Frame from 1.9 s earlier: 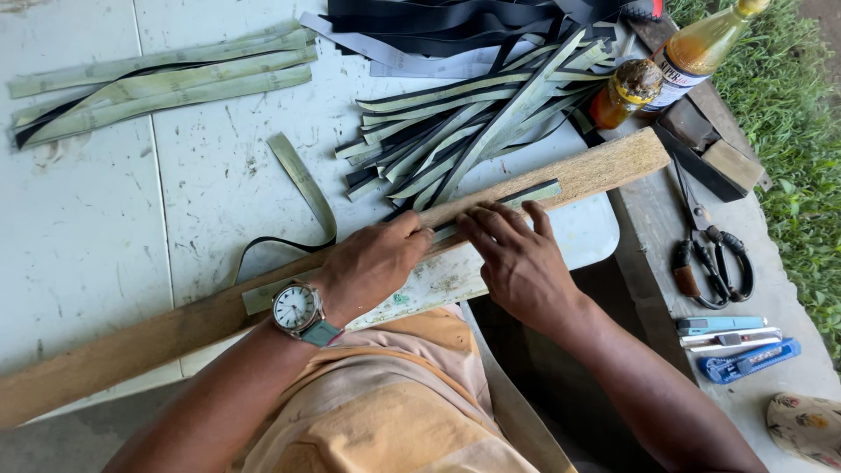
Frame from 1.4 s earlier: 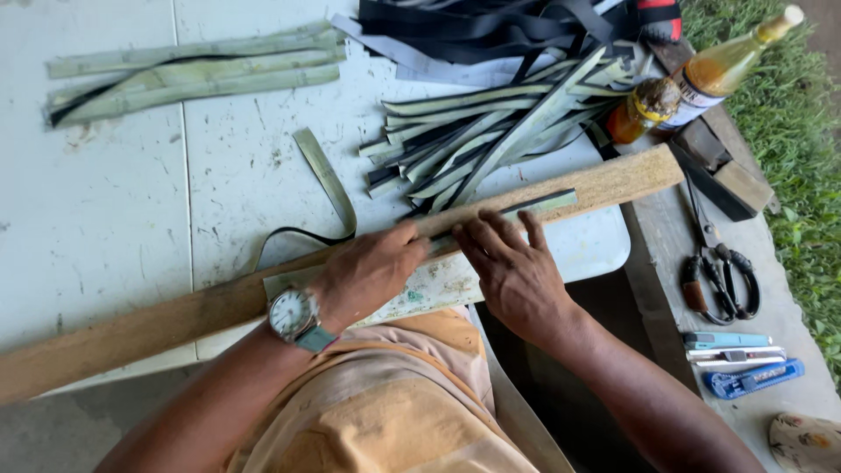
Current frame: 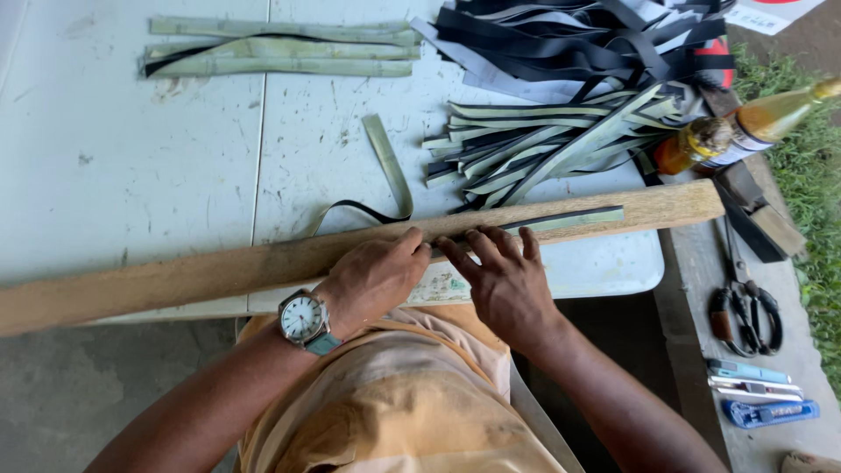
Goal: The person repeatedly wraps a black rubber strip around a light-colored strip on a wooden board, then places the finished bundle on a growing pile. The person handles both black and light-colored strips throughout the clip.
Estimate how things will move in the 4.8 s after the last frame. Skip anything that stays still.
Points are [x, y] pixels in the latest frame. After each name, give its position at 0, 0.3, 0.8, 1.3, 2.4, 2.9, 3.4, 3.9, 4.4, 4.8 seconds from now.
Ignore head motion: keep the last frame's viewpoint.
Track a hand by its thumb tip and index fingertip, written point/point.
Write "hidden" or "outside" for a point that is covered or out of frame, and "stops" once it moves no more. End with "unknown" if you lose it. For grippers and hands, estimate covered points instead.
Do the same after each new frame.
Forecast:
pale green and black strip: [440, 246] [450, 247] [500, 235] [498, 234] [522, 236] [528, 235] [535, 229] [540, 224] [526, 235] [528, 226]
left hand: [408, 266]/[414, 256] [392, 274]/[415, 255] [479, 240]/[494, 233] [462, 243]/[474, 240] [437, 256]/[448, 252] [410, 266]/[431, 249] [402, 271]/[415, 252] [407, 290]/[418, 246] [396, 291]/[414, 251] [392, 295]/[410, 249]
right hand: [478, 276]/[445, 237] [593, 248]/[578, 208] [683, 225]/[689, 184] [538, 274]/[513, 222] [501, 280]/[476, 234] [492, 283]/[459, 237] [470, 282]/[437, 239] [457, 283]/[433, 240] [534, 282]/[509, 226] [589, 258]/[572, 205]

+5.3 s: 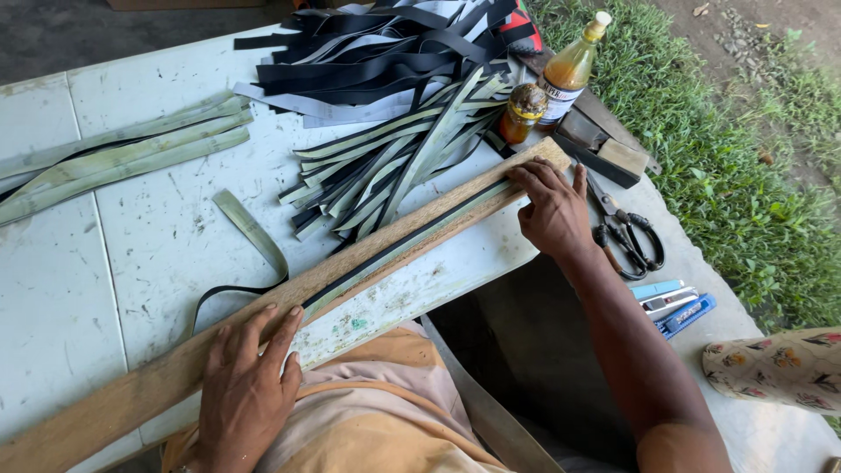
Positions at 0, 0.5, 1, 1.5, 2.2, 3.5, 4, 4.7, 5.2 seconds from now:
pale green and black strip: [405, 242] [421, 251] [406, 251] [425, 244] [369, 69] [392, 128] stops
pale green and black strip: [281, 267] [281, 267] [281, 267] [281, 267] [281, 267] [304, 298] [303, 309] [309, 316] [293, 320]
left hand: [295, 357]/[294, 309] [317, 355]/[298, 307] [298, 332]/[300, 319] [241, 317]/[241, 311] [213, 312]/[123, 263] [176, 357]/[191, 332] [162, 409]/[159, 376] [414, 246]/[417, 226] [409, 248]/[425, 228]
right hand: [535, 207]/[513, 170] [545, 189]/[549, 183] [536, 185]/[535, 176] [528, 171]/[527, 160] outside [394, 287]/[374, 265] [441, 256]/[424, 243] [442, 231]/[442, 208] [439, 238]/[443, 206]

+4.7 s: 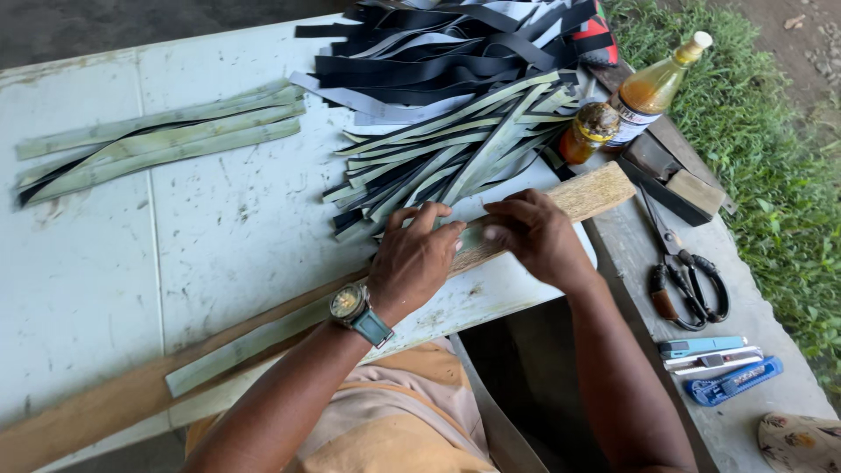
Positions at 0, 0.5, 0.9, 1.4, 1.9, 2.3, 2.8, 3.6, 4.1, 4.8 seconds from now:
pale green and black strip: [339, 302] [324, 302] [327, 304] [317, 309] [326, 308] [330, 306] [348, 304] [366, 295] [360, 290] [424, 262]
left hand: [458, 245]/[463, 223] [451, 245]/[471, 226] [455, 247]/[461, 232] [440, 257]/[437, 259] [425, 261]/[428, 263] [416, 269]/[416, 270] [411, 283]/[416, 273] [387, 299]/[398, 283] [359, 304]/[375, 284] [426, 270]/[439, 254]
right hand: [488, 232]/[492, 207] [485, 239]/[494, 205] [490, 267]/[485, 219] [485, 279]/[469, 236] [480, 281]/[462, 236] [476, 288]/[452, 241] [474, 298]/[444, 253] [454, 306]/[420, 260] [464, 299]/[420, 259] [567, 208]/[568, 184]

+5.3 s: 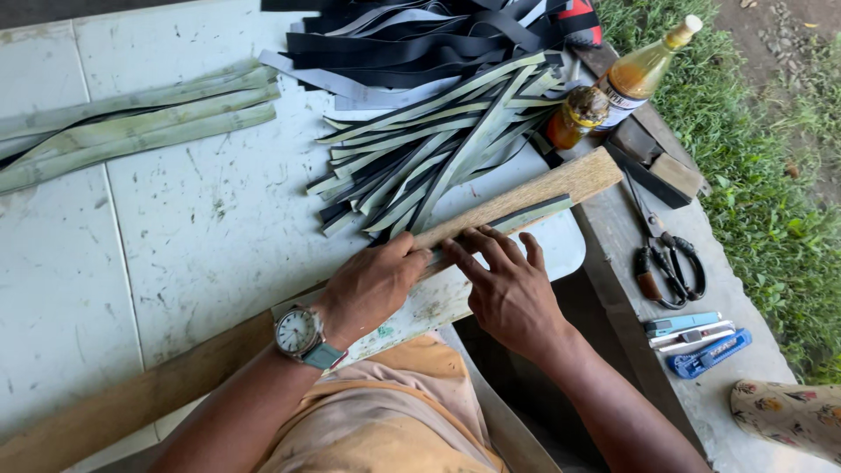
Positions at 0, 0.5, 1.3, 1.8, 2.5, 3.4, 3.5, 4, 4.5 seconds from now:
pale green and black strip: [423, 260] [425, 261] [411, 269] [409, 274] [391, 273] [385, 271] [385, 270] [352, 274] [375, 278]
left hand: [410, 267]/[418, 260] [404, 273]/[412, 265] [384, 282]/[393, 275] [357, 298]/[371, 285] [331, 317]/[346, 296] [300, 341]/[312, 317] [297, 340]/[308, 318] [304, 359]/[292, 315] [296, 353]/[302, 309]
right hand: [477, 287]/[452, 236] [462, 295]/[436, 244] [443, 300]/[414, 258] [432, 307]/[399, 264] [405, 314]/[374, 278] [378, 332]/[339, 294] [368, 340]/[330, 298] [355, 338]/[320, 298] [435, 288]/[391, 262]

